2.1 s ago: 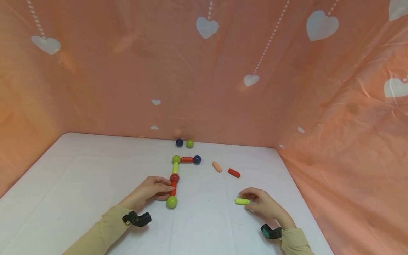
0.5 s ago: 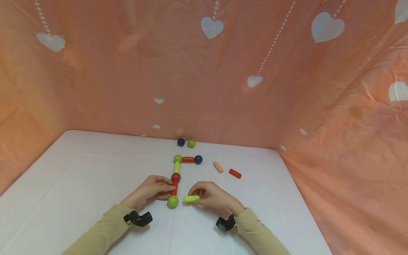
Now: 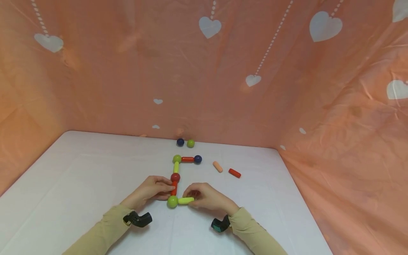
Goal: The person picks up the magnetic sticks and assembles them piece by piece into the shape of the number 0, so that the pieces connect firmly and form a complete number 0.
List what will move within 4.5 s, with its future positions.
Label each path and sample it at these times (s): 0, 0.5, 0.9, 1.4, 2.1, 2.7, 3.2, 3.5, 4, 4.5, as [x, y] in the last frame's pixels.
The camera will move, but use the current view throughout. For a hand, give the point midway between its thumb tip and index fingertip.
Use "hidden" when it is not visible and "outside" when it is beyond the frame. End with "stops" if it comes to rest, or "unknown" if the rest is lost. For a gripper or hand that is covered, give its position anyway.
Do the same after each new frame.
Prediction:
green magnetic ball: [191, 144] [191, 144] [191, 144] [191, 144] [191, 143] [191, 145] [188, 150] [190, 149] [197, 146] [205, 180]
left hand: [172, 186] [169, 192] [170, 197] stops
right hand: [183, 202] [183, 202] [183, 200] [192, 152] [187, 143] [188, 145] [185, 149] [186, 148] [194, 147] [202, 180]

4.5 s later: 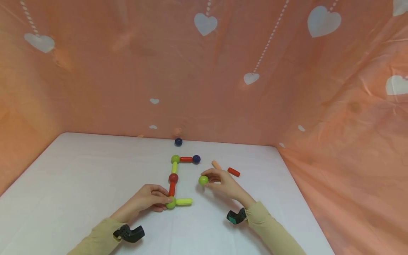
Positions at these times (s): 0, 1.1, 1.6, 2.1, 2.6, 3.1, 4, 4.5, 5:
green magnetic ball: [203, 181] [197, 202] stops
red magnetic stick: [234, 172] [234, 172] [234, 172] [234, 172] [234, 172] [233, 173] [215, 174] [201, 182] [197, 187]
right hand: [201, 180] [193, 203] [203, 187] [230, 169] [232, 172] [228, 173] [212, 171] [198, 180] [194, 184]

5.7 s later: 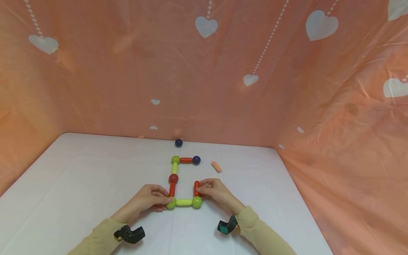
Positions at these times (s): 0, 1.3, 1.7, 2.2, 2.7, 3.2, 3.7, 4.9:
dark blue magnetic ball: [178, 143] [179, 143] [178, 146] [184, 146] [192, 168] [194, 173] [196, 176] [195, 178]
left hand: [168, 198] [178, 142] [179, 146] [184, 146] [191, 166] [193, 171] [195, 174] [186, 166]

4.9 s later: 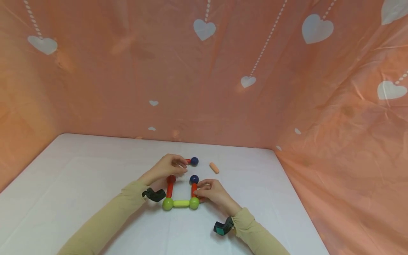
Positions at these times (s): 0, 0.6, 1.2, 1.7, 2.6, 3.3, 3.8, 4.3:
peach magnetic stick: [214, 168] [214, 168] [214, 168] [214, 168] [213, 167] [203, 168] [196, 169] [195, 169]
left hand: [184, 169] [166, 173] [169, 179] stops
right hand: [193, 190] [193, 190] [201, 182] [215, 160] [210, 166] [201, 164] [193, 166] [192, 167]

